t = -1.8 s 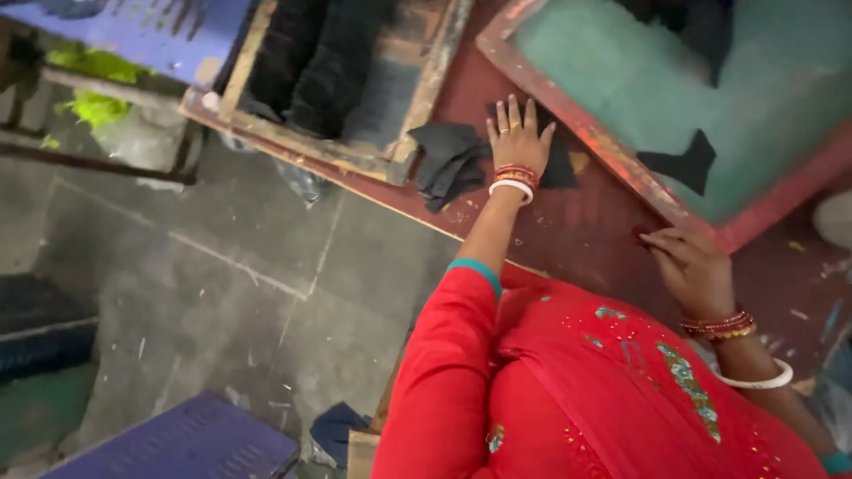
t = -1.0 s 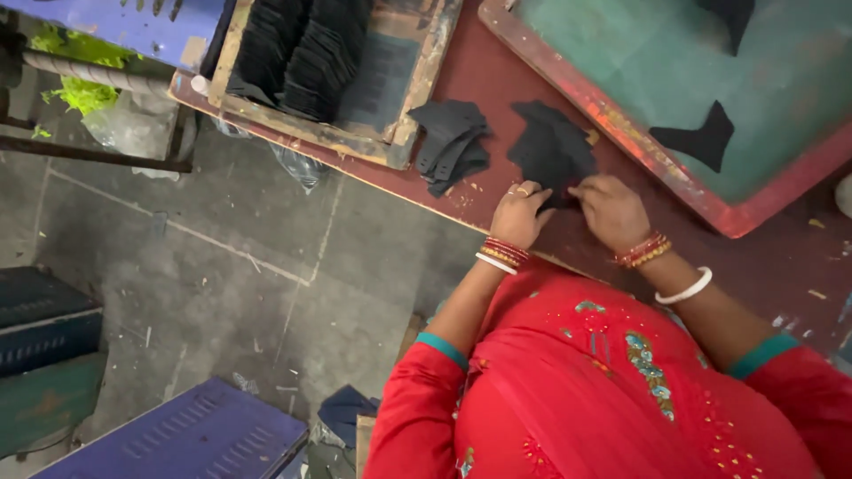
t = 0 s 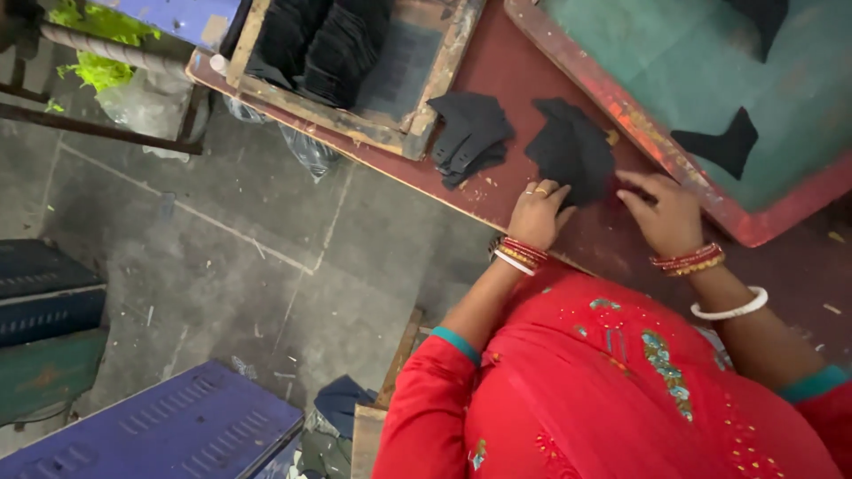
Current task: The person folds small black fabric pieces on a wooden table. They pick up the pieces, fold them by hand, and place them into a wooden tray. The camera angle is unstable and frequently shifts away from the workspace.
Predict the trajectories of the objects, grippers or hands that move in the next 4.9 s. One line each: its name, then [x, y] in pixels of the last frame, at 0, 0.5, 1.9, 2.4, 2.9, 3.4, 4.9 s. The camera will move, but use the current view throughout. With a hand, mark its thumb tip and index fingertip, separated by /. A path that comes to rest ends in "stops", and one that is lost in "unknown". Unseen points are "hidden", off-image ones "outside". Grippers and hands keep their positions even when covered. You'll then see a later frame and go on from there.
loose pile of black fabric cutouts: [572, 150] [574, 143] [555, 149] [557, 146] [557, 163] [551, 149] [541, 172]
small dark red marking tool: [615, 184] [585, 178] [603, 170] [597, 190] [639, 203] [616, 183] [639, 209]
left hand: [573, 211]/[567, 185] [575, 206]/[572, 185] [563, 204]/[562, 183] [568, 201]/[564, 181] [532, 199]/[519, 185] [580, 207]/[578, 179] [523, 166]/[505, 141]
right hand: [621, 194]/[620, 175] [597, 195]/[589, 178] [614, 181]/[608, 169] [604, 199]/[596, 191] [645, 213]/[641, 203] [627, 195]/[622, 183] [645, 220]/[642, 207]

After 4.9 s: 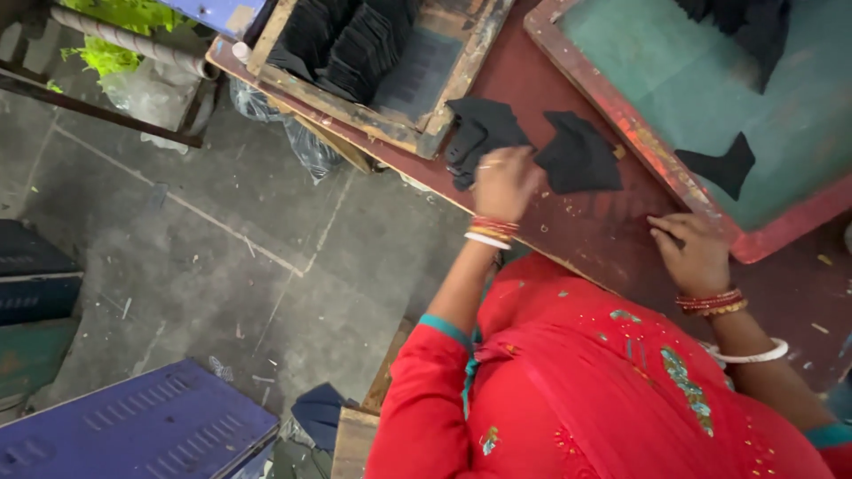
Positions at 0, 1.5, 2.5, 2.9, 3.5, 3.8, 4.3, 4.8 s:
loose pile of black fabric cutouts: [578, 154] [578, 154] [609, 179] [600, 171] [598, 184] [590, 170] [591, 182] [589, 169]
small dark red marking tool: [650, 222] [646, 222] [643, 215] [603, 207] [645, 225] [595, 205] [615, 227] [594, 193]
left hand: [538, 173]/[523, 148] [482, 156]/[484, 131] [586, 190]/[574, 167] [590, 227]/[587, 202] [534, 202]/[519, 180] [580, 220]/[576, 198] [576, 225]/[566, 204] [585, 219]/[579, 203]
right hand: [655, 233]/[653, 221] [650, 234]/[647, 221] [650, 229]/[648, 215] [610, 219]/[604, 207] [651, 238]/[648, 223] [603, 212]/[596, 200] [629, 237]/[622, 226] [601, 204]/[595, 192]

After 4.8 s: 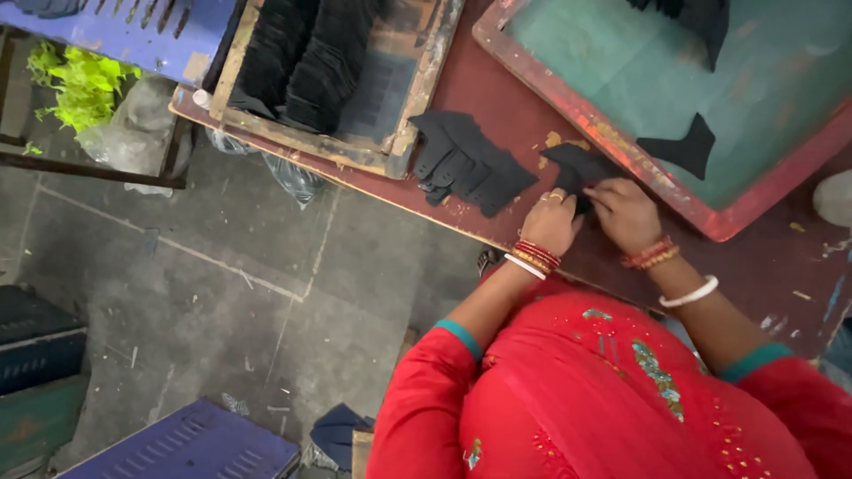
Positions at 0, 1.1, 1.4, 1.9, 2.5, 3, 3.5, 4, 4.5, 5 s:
loose pile of black fabric cutouts: [579, 169] [584, 175] [579, 167] [570, 181] [578, 169] [583, 190] [566, 173] [589, 212] [593, 231] hidden
small dark red marking tool: [586, 192] [622, 211] [584, 183] [627, 221] [594, 204] [626, 209] [561, 166] [658, 172] [687, 205] [743, 220]
left hand: [579, 218]/[572, 203] [573, 217]/[578, 196] [572, 216]/[574, 195] [547, 211]/[538, 191] [577, 222]/[577, 197] [590, 242]/[581, 212] [562, 198]/[552, 177] [569, 213]/[558, 191] [577, 254]/[568, 237] [511, 186]/[481, 167]
right hand: [593, 202]/[587, 191] [631, 222]/[627, 212] [591, 198]/[584, 188] [633, 234]/[627, 223] [602, 212]/[594, 202] [630, 220]/[625, 210] [575, 176]/[567, 168] [664, 188]/[662, 180] [697, 216]/[694, 207] [751, 233]/[749, 225]

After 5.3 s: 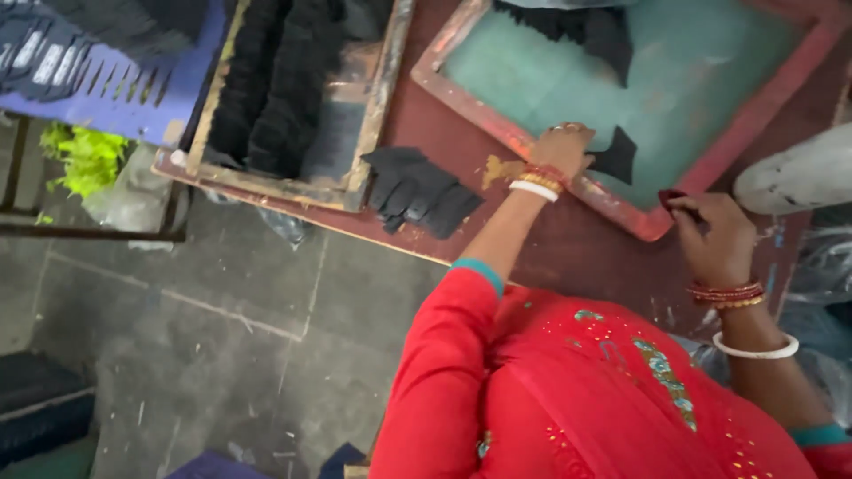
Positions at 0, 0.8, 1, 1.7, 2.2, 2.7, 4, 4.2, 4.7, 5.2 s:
stack of black fabric pieces: [418, 190] [418, 190] [418, 190] [418, 190] [418, 190] [428, 170] [459, 185] [458, 183] [458, 180] [464, 176]
V-shaped black fabric piece: [612, 158] [631, 136] [560, 160] [485, 163] [498, 180] hidden hidden hidden hidden hidden
small dark red marking tool: [671, 198] [629, 213] [624, 202] [521, 186] [584, 217] hidden hidden hidden [637, 237] [637, 237]
left hand: [590, 152]/[590, 132] [601, 163]/[603, 150] [549, 203]/[543, 188] [522, 220]/[515, 203] [526, 225]/[518, 209] [475, 211]/[433, 184] [507, 241]/[504, 214] [502, 243]/[496, 215] [504, 233]/[498, 212] [500, 228]/[498, 202]
right hand: [677, 211]/[676, 204] [642, 229]/[634, 217] [633, 217]/[628, 207] [538, 205]/[526, 195] [598, 224]/[586, 213] [487, 174]/[478, 146] [529, 231]/[509, 187] [533, 234]/[521, 182] [532, 225]/[537, 187] [598, 235]/[589, 226]

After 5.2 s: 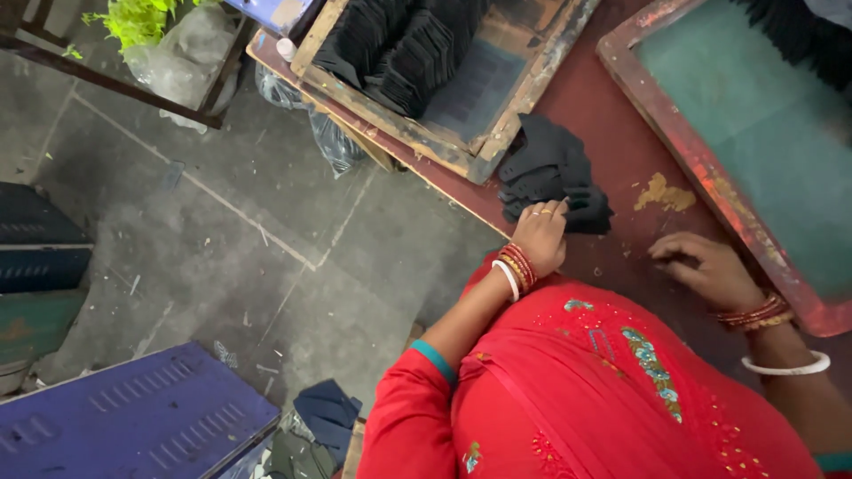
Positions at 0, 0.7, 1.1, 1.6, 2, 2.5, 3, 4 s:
stack of black fabric pieces: [554, 182] [548, 185] [555, 190] [560, 189] [560, 197] [568, 218] [573, 224] [576, 218]
left hand: [560, 238]/[564, 210] [572, 241]/[575, 201] [576, 260]/[576, 232] [565, 255]/[569, 233] [571, 257]/[573, 231] [568, 260]/[568, 231] [563, 251]/[547, 187] [569, 236]/[560, 185]
right hand: [664, 267]/[656, 255] [601, 244]/[611, 186] [586, 194]/[600, 143] [606, 189]/[595, 193] [544, 161]/[558, 139] [602, 226]/[587, 207] [566, 233]/[567, 208] [574, 241]/[595, 178]

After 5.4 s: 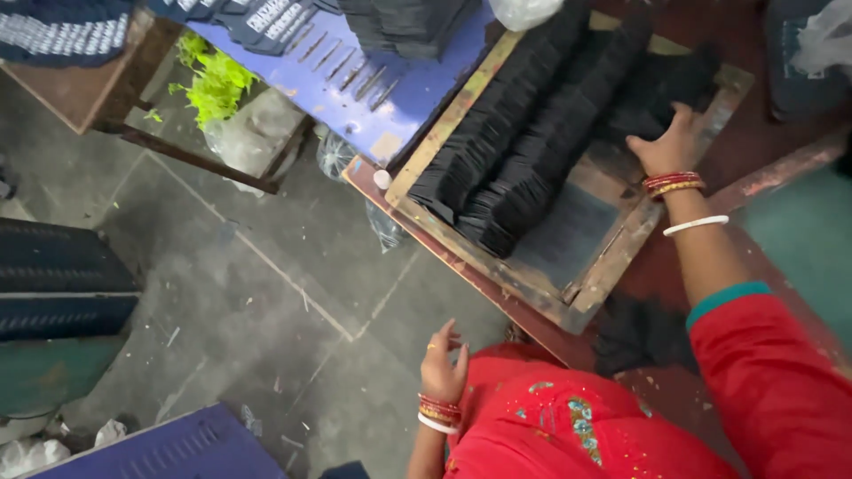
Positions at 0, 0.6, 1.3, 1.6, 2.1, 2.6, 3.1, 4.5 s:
stack of black fabric pieces: [648, 117] [626, 131] hidden hidden hidden hidden hidden hidden
small bunch of black fabric pieces: [639, 335] [639, 335] [553, 340] [553, 358] [563, 364] [547, 351] [556, 359] [547, 367]
left hand: [464, 347]/[451, 322] [485, 337]/[483, 311] [536, 346]/[530, 316] [532, 316]/[533, 297] [522, 313]/[523, 289] [532, 324]/[523, 304] [542, 309]/[512, 280] [534, 303]/[520, 273]
right hand: [630, 137]/[677, 99] [614, 143]/[678, 108] [592, 301]/[588, 280] [608, 294]/[607, 276] [595, 316]/[608, 282] [598, 310]/[592, 259] [611, 327]/[601, 289] [595, 337]/[580, 308]

